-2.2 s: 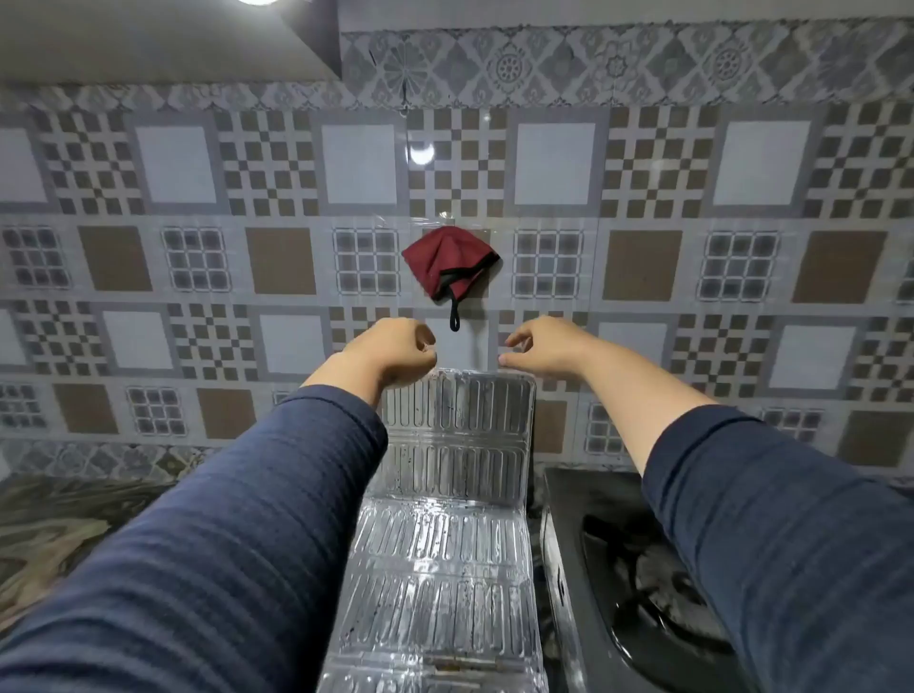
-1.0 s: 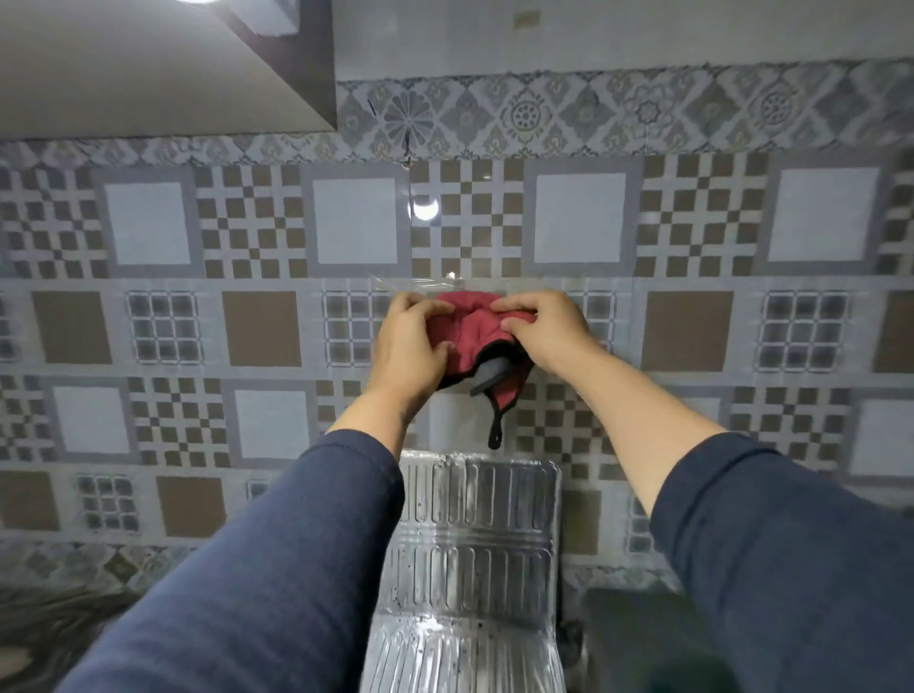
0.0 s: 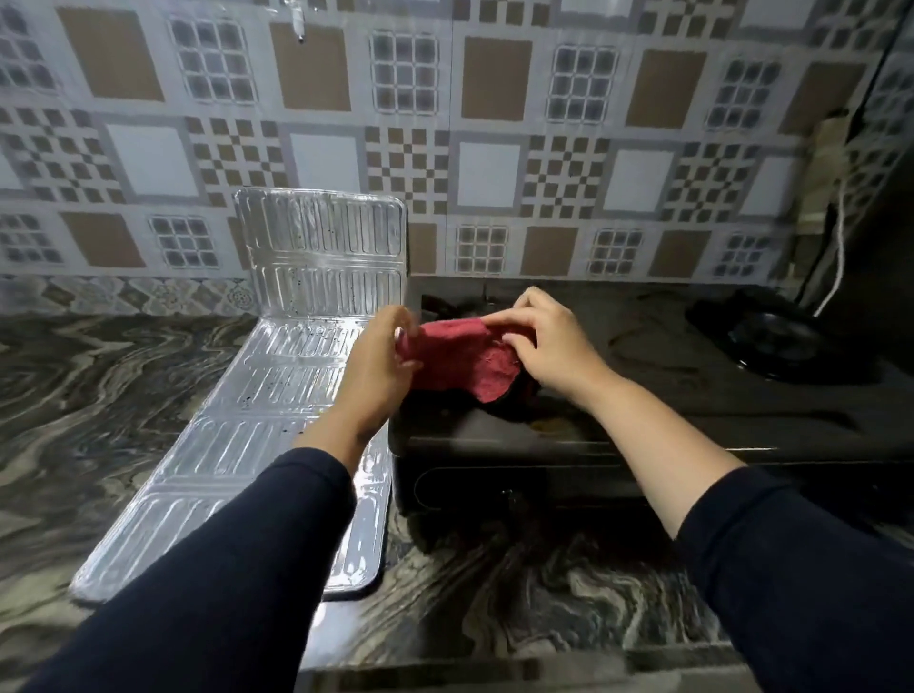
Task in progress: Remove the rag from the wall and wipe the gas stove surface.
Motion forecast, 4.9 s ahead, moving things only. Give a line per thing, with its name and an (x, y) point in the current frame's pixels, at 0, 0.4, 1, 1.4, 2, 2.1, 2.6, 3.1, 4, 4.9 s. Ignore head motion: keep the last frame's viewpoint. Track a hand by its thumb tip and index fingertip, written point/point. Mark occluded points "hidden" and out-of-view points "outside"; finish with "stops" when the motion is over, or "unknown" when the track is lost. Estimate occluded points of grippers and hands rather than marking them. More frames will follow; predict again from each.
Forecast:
red rag with black trim: (463, 357) (441, 392) (408, 412) (471, 408) (590, 401) (580, 404) (624, 372) (700, 374) (901, 390) (852, 420)
left hand: (411, 371)/(417, 337) (393, 396)/(410, 367) (397, 378)/(419, 371) (451, 413)/(448, 388) (514, 400)/(511, 386) (531, 397)/(526, 383) (589, 382)/(572, 386) (663, 376)/(650, 364) (794, 430)/(762, 379) (790, 433)/(753, 382)
right hand: (507, 334)/(484, 318) (467, 382)/(444, 342) (412, 425)/(425, 382) (470, 426)/(465, 389) (570, 383)/(586, 360) (563, 389)/(577, 364) (606, 364)/(619, 340) (675, 366)/(680, 344) (876, 379)/(893, 364) (821, 406)/(820, 378)

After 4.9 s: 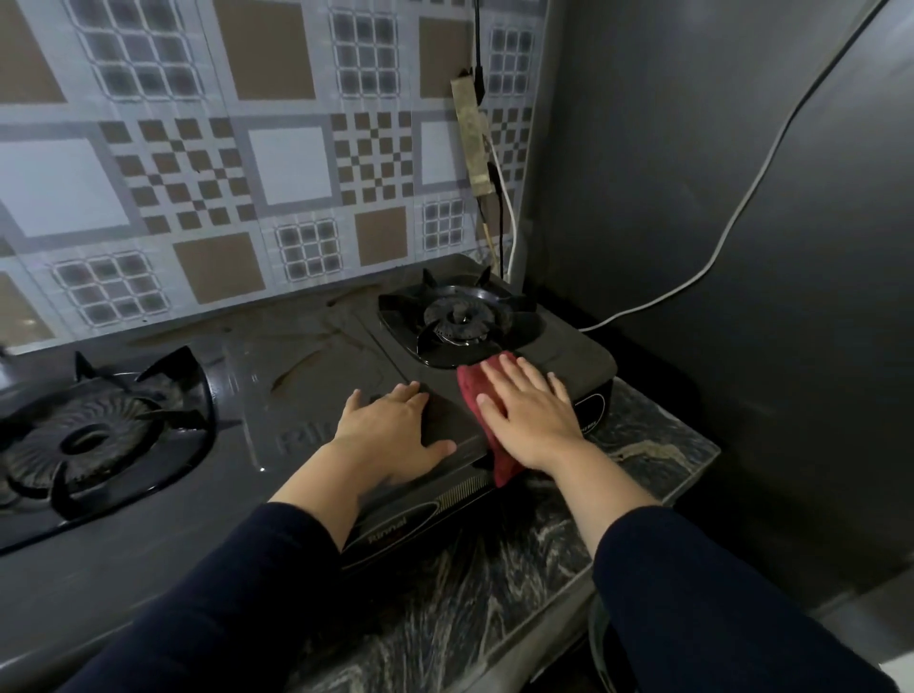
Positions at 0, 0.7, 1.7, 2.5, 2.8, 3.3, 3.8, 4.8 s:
red rag with black trim: (494, 412) (535, 382) (333, 350) (333, 297) (345, 298) (420, 257) (445, 257) (273, 376)
left hand: (454, 441)/(426, 385) (512, 419)/(484, 364) (300, 347)/(297, 319) (315, 306)/(301, 268) (319, 319)/(309, 284) (317, 318)/(314, 267) (317, 319)/(309, 265) (237, 356)/(190, 331)
right hand: (482, 393)/(485, 358) (523, 365)/(528, 339) (318, 346)/(324, 318) (322, 285)/(335, 267) (318, 302)/(328, 277) (386, 258)/(424, 246) (399, 252)/(445, 250) (251, 369)/(246, 356)

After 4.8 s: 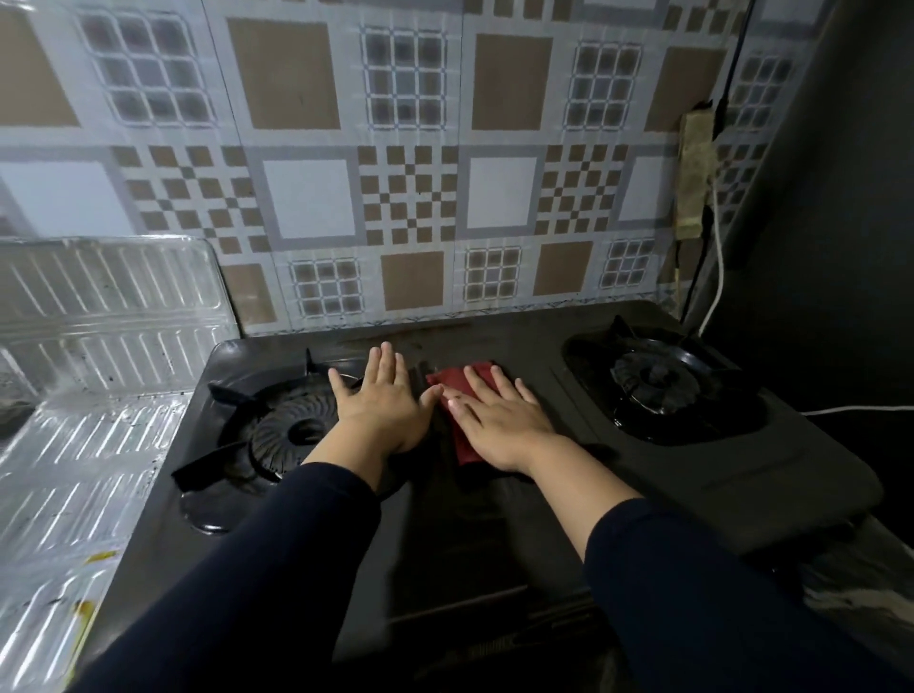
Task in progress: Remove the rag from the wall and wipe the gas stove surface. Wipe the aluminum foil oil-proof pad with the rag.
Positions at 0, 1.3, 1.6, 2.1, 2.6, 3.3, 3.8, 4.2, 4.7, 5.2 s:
red rag with black trim: (466, 409) (410, 351) (396, 347) (318, 350) (287, 349) (419, 365) (442, 441) (434, 521) (233, 619) outside
left hand: (439, 383)/(398, 348) (400, 362)/(369, 340) (278, 368)/(240, 346) (270, 375)/(218, 345) (268, 375)/(219, 346) (276, 375)/(224, 350) (280, 375)/(230, 354) (243, 406)/(207, 381) (6, 573)/outside outside
right hand: (451, 400)/(441, 381) (398, 350)/(385, 333) (379, 344)/(366, 329) (296, 341)/(270, 332) (295, 346)/(252, 360) (420, 356)/(380, 355) (426, 429)/(408, 401) (395, 508)/(406, 466) (170, 661)/(213, 588) outside

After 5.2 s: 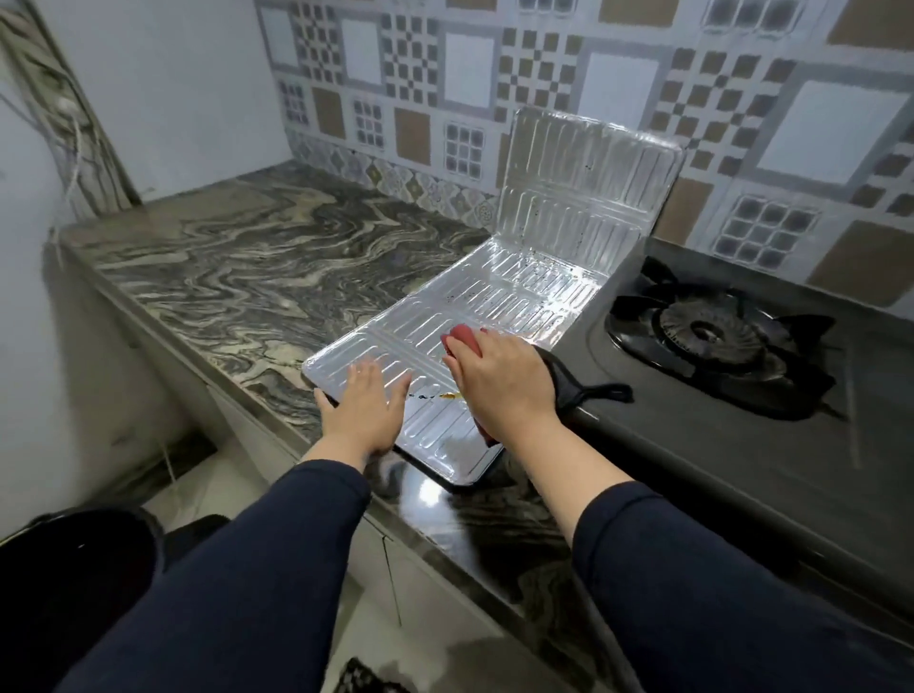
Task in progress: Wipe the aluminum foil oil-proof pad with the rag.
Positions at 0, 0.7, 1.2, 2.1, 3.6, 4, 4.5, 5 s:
red rag with black trim: (474, 366) (424, 415) (379, 385) (402, 342) (462, 338) (404, 374) (354, 352) (443, 303)
ribbed aluminum foil oil-proof pad: (514, 297) (514, 297) (514, 297) (514, 297) (481, 309) (451, 336) (445, 339) (458, 359)
left hand: (405, 378)/(375, 358) (345, 349)/(322, 327) (334, 350)/(330, 331) (341, 347)/(332, 328) (363, 335)/(345, 315) (322, 336)/(303, 321) (319, 337)/(314, 313) (326, 334)/(312, 312)
right hand: (452, 358)/(459, 355) (407, 420)/(393, 409) (357, 390)/(343, 375) (380, 332)/(382, 318) (442, 328)/(442, 314) (377, 364)/(384, 343) (332, 346)/(325, 328) (421, 291)/(428, 282)

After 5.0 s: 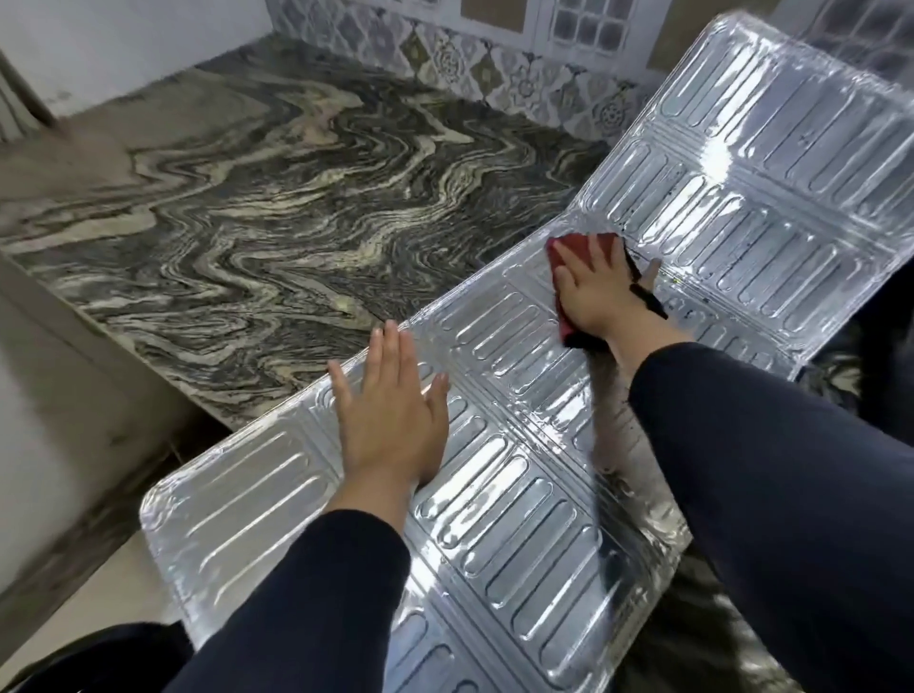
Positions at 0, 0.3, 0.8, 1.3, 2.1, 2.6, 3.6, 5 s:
red rag with black trim: (591, 283) (557, 400) (684, 413) (567, 462) (520, 354) (558, 266) (620, 207) (696, 336)
ribbed aluminum foil oil-proof pad: (600, 360) (615, 350) (612, 355) (441, 478) (453, 454) (473, 447) (507, 390) (522, 405)
left hand: (438, 370)/(400, 323) (442, 373)/(400, 327) (425, 373)/(383, 328) (437, 366)/(402, 324) (438, 365)/(405, 322) (432, 361)/(397, 319) (491, 282)/(461, 245) (516, 292)/(464, 251)
right hand: (558, 266)/(556, 245) (505, 390)/(494, 346) (607, 385)/(599, 343) (492, 445)/(473, 396) (468, 354)/(452, 320) (517, 262)/(509, 236) (581, 211)/(577, 193) (629, 316)/(606, 297)

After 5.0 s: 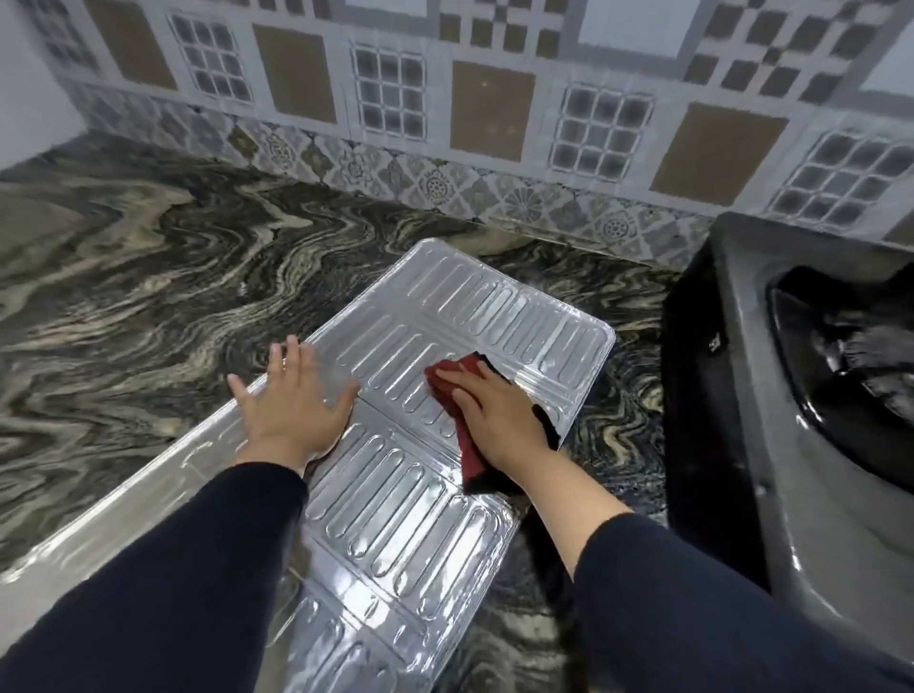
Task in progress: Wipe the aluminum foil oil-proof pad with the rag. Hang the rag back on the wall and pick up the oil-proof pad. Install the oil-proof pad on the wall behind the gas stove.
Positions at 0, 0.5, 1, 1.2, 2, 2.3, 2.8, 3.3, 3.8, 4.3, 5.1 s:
red rag with black trim: (477, 417) (597, 255) outside outside outside outside outside stops
ribbed aluminum foil oil-proof pad: (360, 500) (393, 533) (393, 533) (393, 533) (393, 533) (393, 533) (393, 533) (348, 520) (341, 553) (298, 625) hidden
left hand: (353, 376)/(301, 341) (515, 178)/(515, 202) outside outside outside outside (354, 263)/(361, 244) (40, 610)/(20, 562) (94, 616)/(23, 540) (31, 615)/outside unknown
right hand: (457, 384)/(437, 367) (565, 194)/(498, 216) outside outside outside outside (409, 263)/(398, 237) (173, 549)/(143, 513) (151, 600)/(106, 531) (89, 530)/(12, 530) (32, 63)/outside

